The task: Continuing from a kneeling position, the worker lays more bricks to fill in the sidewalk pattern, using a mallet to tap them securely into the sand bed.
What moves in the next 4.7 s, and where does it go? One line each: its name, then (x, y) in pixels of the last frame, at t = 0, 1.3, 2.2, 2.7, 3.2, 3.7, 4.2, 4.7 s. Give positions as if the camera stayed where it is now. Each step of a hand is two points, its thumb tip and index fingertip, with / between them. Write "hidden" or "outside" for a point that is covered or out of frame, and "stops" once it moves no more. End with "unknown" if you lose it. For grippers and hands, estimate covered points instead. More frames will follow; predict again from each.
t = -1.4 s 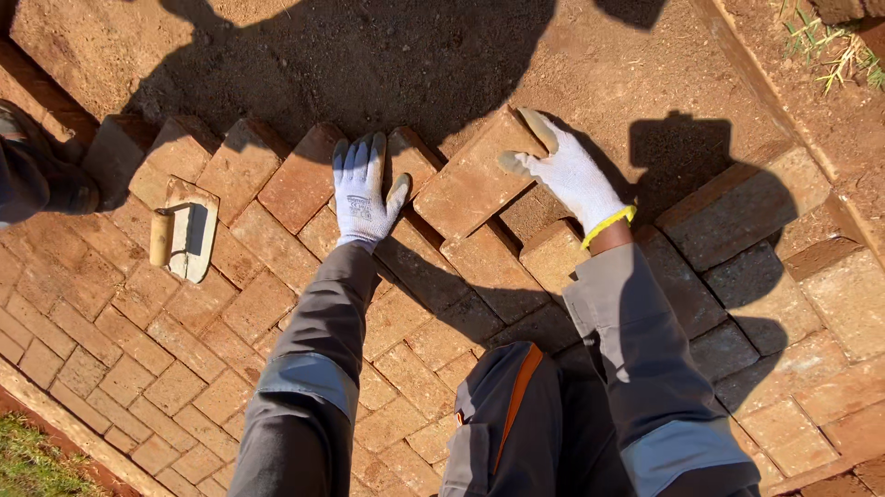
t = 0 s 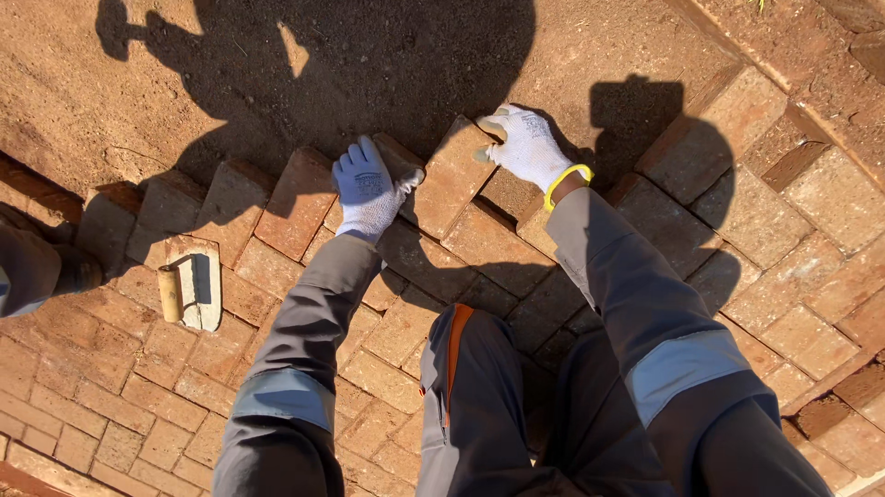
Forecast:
reddish-tan paving brick: (454, 177) (448, 201) (463, 170) stops
light tan paving brick: hidden hidden hidden outside outside outside outside (521, 208)
left hand: (399, 194)/(364, 146) (407, 295)/(371, 282) (391, 284)/(354, 272) (454, 163)/(414, 138) (448, 161)/(421, 142) (449, 158)/(423, 143) (450, 161)/(423, 145) (344, 190)/(335, 173)
right hand: (480, 157)/(478, 132) (475, 196)/(464, 169) (466, 217)/(432, 161) outside outside outside outside (512, 262)/(564, 196)

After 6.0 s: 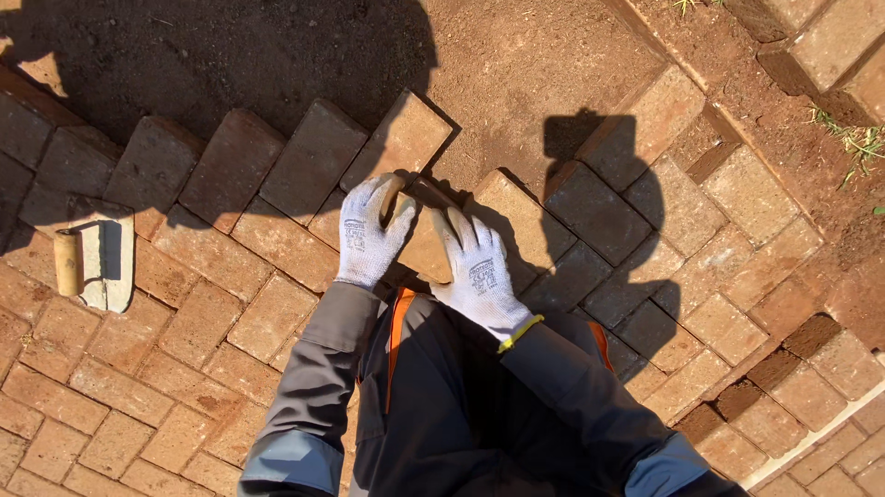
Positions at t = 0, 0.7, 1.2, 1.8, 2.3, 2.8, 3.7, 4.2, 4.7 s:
light tan paving brick: (429, 237) (490, 168) (469, 158) (468, 132) (468, 141) (471, 142) (502, 126) stops
brown paving brick: hidden hidden hidden hidden hidden hidden hidden outside (438, 163)
left hand: (419, 210)/(406, 188) (412, 182)/(376, 147) (419, 155)/(386, 120) (419, 154)/(388, 123) (421, 152)/(389, 115) (417, 158)/(386, 120) (444, 198)/(387, 127) (425, 197)/(401, 131) (354, 153)/(321, 133)
right hand: (437, 287)/(439, 229) (542, 198)/(512, 146) (529, 129)/(500, 125) (490, 119)/(493, 61) (471, 132)/(486, 79) (501, 126)/(514, 98) unknown

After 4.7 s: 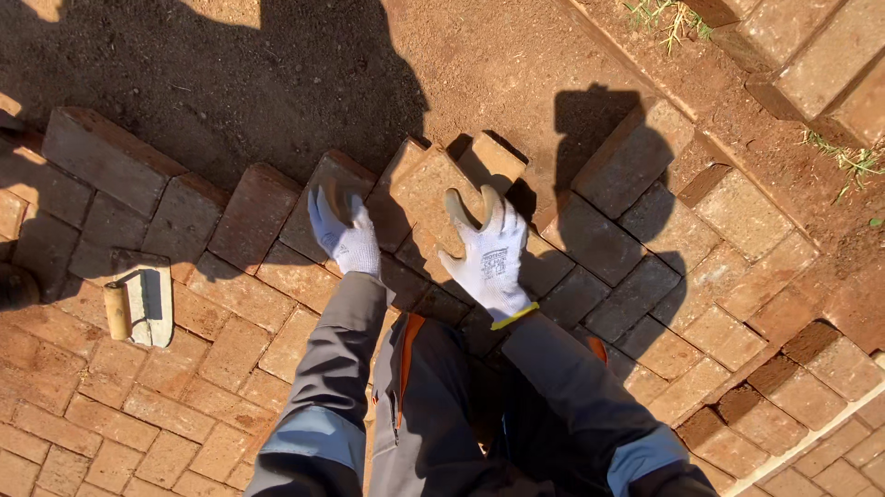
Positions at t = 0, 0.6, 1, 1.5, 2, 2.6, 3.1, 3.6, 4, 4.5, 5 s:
brown paving brick: (440, 200) (515, 266) (533, 276) (533, 276) (521, 274) (575, 154) (558, 159) (551, 168) (562, 163) (564, 158) (613, 252)
left hand: (361, 196)/(329, 179) (520, 167)/(504, 130) (506, 175)/(496, 135) (506, 172)/(495, 132) (505, 171)/(494, 131) (506, 173)/(493, 135) (504, 176)/(490, 140) (506, 171)/(494, 132) stops
right hand: (439, 254)/(450, 208) (513, 321)/(531, 267) (536, 194)/(530, 169) (526, 225)/(517, 211) (507, 314)/(526, 267) (567, 215)/(548, 183) (558, 205)/(534, 188) (562, 170)/(573, 104) (555, 115)/(571, 110) (577, 126)/(571, 106) (569, 257)/(563, 229)

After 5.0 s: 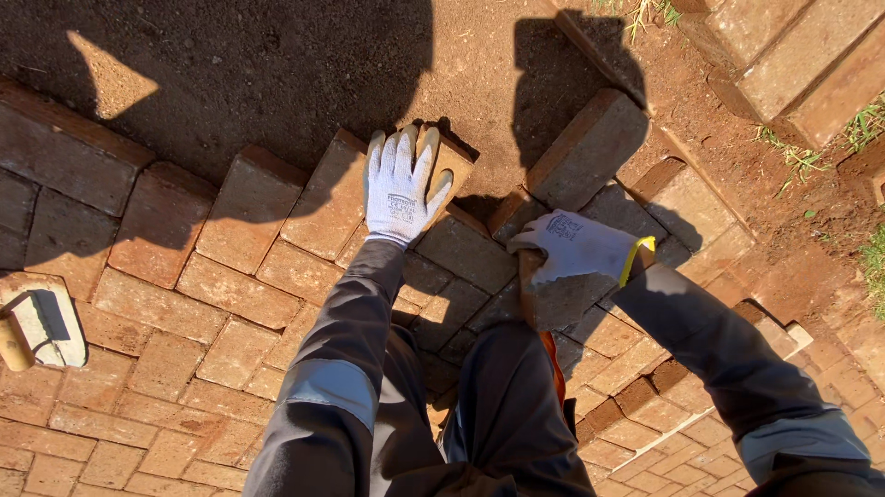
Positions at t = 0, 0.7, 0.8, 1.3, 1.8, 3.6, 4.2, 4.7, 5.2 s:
brown paving brick: (564, 287) (549, 294) (549, 294) (549, 294) (549, 294) (508, 161) (497, 170) stops
right hand: (521, 280)/(516, 242) (493, 178)/(489, 143) (495, 179)/(492, 141) (499, 210)/(499, 203) (466, 210)/(467, 198) (499, 213)/(463, 187) (485, 188)/(505, 109) (487, 126)/(500, 102) (613, 162)/(635, 143)

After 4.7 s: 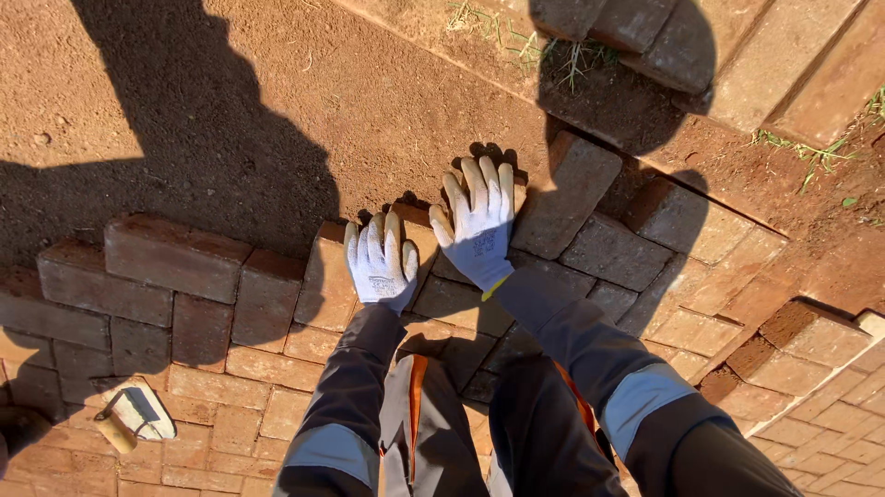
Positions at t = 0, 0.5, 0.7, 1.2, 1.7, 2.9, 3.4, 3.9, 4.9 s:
left hand: (408, 247)/(393, 219) (409, 251)/(391, 220) (413, 245)/(400, 213) (513, 224)/(498, 180) (519, 222)/(505, 182) (479, 242)/(485, 166) (479, 245)/(487, 164) (476, 275)/(455, 249) (643, 12)/outside
right hand: (437, 212)/(445, 186) (579, 212)/(598, 188) (547, 225)/(585, 209) (567, 219)/(597, 191) (488, 145)/(486, 149) (579, 204)/(578, 179) (610, 199)/(608, 177) (511, 254)/(523, 233) (570, 264)/(603, 257)

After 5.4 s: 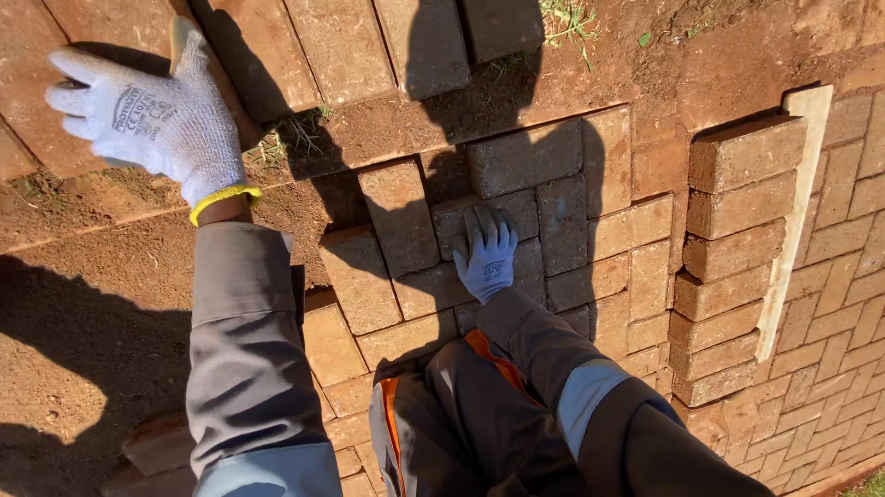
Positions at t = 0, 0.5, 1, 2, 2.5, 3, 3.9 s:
rough dirt-caked paving brick: (131, 55) (131, 55) (131, 55) (131, 171) (130, 209) (303, 285) outside
left hand: (188, 37)/(50, 67) (212, 91)/(144, 99) (295, 189)/(199, 185) (372, 334)/(337, 289) (356, 328)/(335, 295) (331, 325)/(332, 310) (353, 312)/(342, 301)
right hand: (454, 258)/(476, 231) (459, 257)/(481, 232) (458, 255)/(480, 233) (402, 300)/(400, 275) (156, 195)/(171, 102) (371, 300)/(342, 264) (378, 451)/(378, 395)

